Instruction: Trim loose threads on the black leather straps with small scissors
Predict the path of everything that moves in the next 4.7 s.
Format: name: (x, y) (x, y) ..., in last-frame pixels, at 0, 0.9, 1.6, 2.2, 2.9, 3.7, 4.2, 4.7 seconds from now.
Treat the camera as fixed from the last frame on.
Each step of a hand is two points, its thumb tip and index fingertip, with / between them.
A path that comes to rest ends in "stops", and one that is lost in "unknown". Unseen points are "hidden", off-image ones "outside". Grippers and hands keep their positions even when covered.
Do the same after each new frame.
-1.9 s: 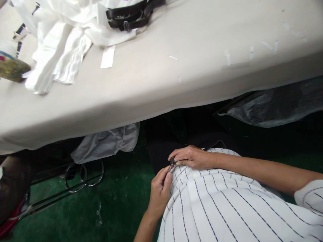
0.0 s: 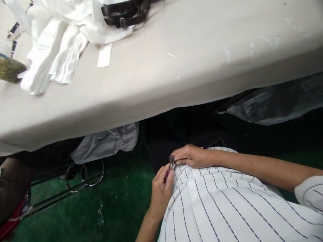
small purple-handled scissors: (169, 172) (168, 171) (168, 175) (168, 172) (169, 169) (167, 162) (169, 160) (161, 160)
left hand: (173, 172)/(174, 164) (171, 175)/(172, 166) (173, 176)/(173, 167) (172, 173)/(172, 164) (173, 167)/(173, 163) (174, 164)/(170, 154) (169, 164)/(171, 157) (165, 161)/(169, 162)
right hand: (177, 165)/(173, 169) (177, 168)/(170, 170) (177, 166)/(171, 169) (177, 163)/(173, 168) (175, 161)/(174, 166) (175, 164)/(175, 168) (175, 162)/(177, 163) (173, 161)/(173, 167)

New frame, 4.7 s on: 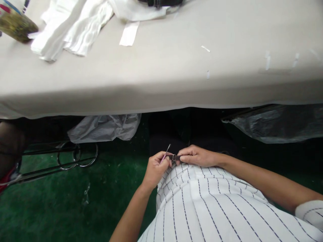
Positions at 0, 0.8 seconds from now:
small purple-handled scissors: (165, 155) (162, 142)
black leather strap with metal clasp: (175, 158) (176, 149)
left hand: (169, 157)/(173, 159) (167, 143)/(170, 143)
right hand: (180, 159)/(178, 165) (182, 148)/(176, 153)

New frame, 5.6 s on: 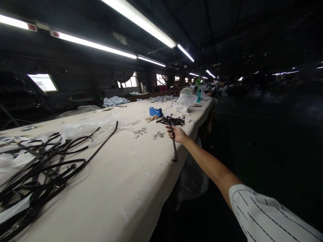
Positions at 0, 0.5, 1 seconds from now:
short black leather strap: (174, 142) (174, 143) (151, 229)
right hand: (171, 126)/(168, 127) (171, 125)/(169, 127) (154, 229)/outside

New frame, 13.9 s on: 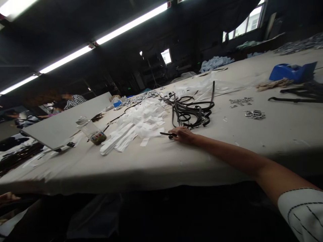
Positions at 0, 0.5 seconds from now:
right hand: (175, 137)/(169, 133) (172, 127)/(173, 132)

